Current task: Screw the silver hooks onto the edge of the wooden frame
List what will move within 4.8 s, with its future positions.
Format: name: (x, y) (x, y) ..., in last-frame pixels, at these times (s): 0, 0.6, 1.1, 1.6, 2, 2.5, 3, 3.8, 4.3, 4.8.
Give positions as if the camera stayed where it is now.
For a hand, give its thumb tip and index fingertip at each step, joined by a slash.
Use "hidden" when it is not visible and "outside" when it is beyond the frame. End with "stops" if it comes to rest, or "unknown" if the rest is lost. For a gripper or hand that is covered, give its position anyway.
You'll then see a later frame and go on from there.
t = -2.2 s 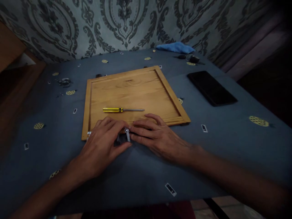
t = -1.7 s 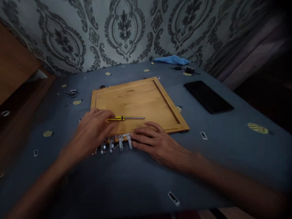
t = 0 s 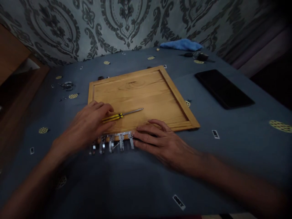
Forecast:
yellow and black screwdriver: (120, 116) (103, 107) (114, 122) (118, 122) (117, 122) (117, 123) (115, 123) (115, 123) (117, 121) (122, 121)
left hand: (115, 120)/(113, 117) (106, 103)/(101, 100) (113, 111)/(110, 107) (115, 115)/(118, 113) (115, 117)/(118, 114) (117, 119)/(120, 115) (117, 119)/(122, 116) (115, 120)/(120, 115) (121, 123)/(125, 111) (128, 122)/(134, 108)

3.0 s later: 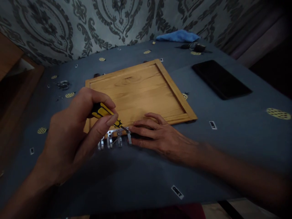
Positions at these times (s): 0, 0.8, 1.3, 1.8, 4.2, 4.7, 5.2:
yellow and black screwdriver: (109, 117) (109, 117) (110, 115) (115, 115) hidden (105, 104) (110, 103)
left hand: (110, 114)/(114, 109) (109, 115)/(113, 109) (115, 117)/(117, 105) (122, 116)/(126, 101) unknown

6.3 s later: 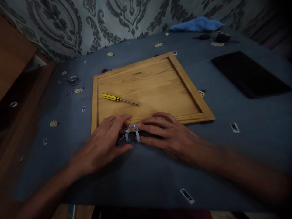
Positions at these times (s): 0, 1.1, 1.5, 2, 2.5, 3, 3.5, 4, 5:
yellow and black screwdriver: (118, 99) (118, 99) (118, 99) (118, 99) (116, 100) (109, 91) (114, 108) (119, 112) hidden
left hand: (130, 145)/(132, 119) (128, 143)/(132, 118) (128, 143)/(132, 118) (106, 101)/(108, 90) (108, 103)/(111, 102) (107, 89)/(103, 87) (111, 102)/(123, 84) (116, 109)/(132, 94) unknown

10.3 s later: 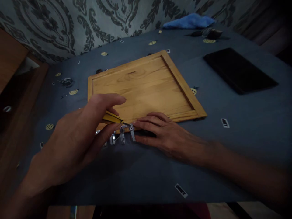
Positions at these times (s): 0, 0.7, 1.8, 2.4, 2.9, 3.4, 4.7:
yellow and black screwdriver: (115, 119) (115, 117) (113, 114) (114, 113) (114, 115) hidden (97, 113)
left hand: (116, 123)/(123, 102) (116, 120)/(122, 104) (116, 119)/(118, 103) (118, 118)/(116, 103) (121, 117)/(120, 104) unknown

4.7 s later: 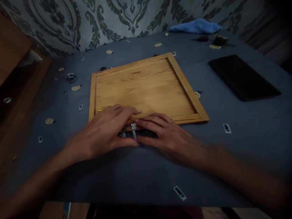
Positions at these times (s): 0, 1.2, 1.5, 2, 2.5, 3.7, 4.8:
yellow and black screwdriver: (100, 110) (110, 113) (111, 121) (111, 118) (108, 111) hidden (110, 126)
left hand: (137, 141)/(136, 118) (110, 115)/(108, 114) (114, 125)/(112, 120) (115, 119)/(112, 113) (112, 119)/(112, 113) unknown

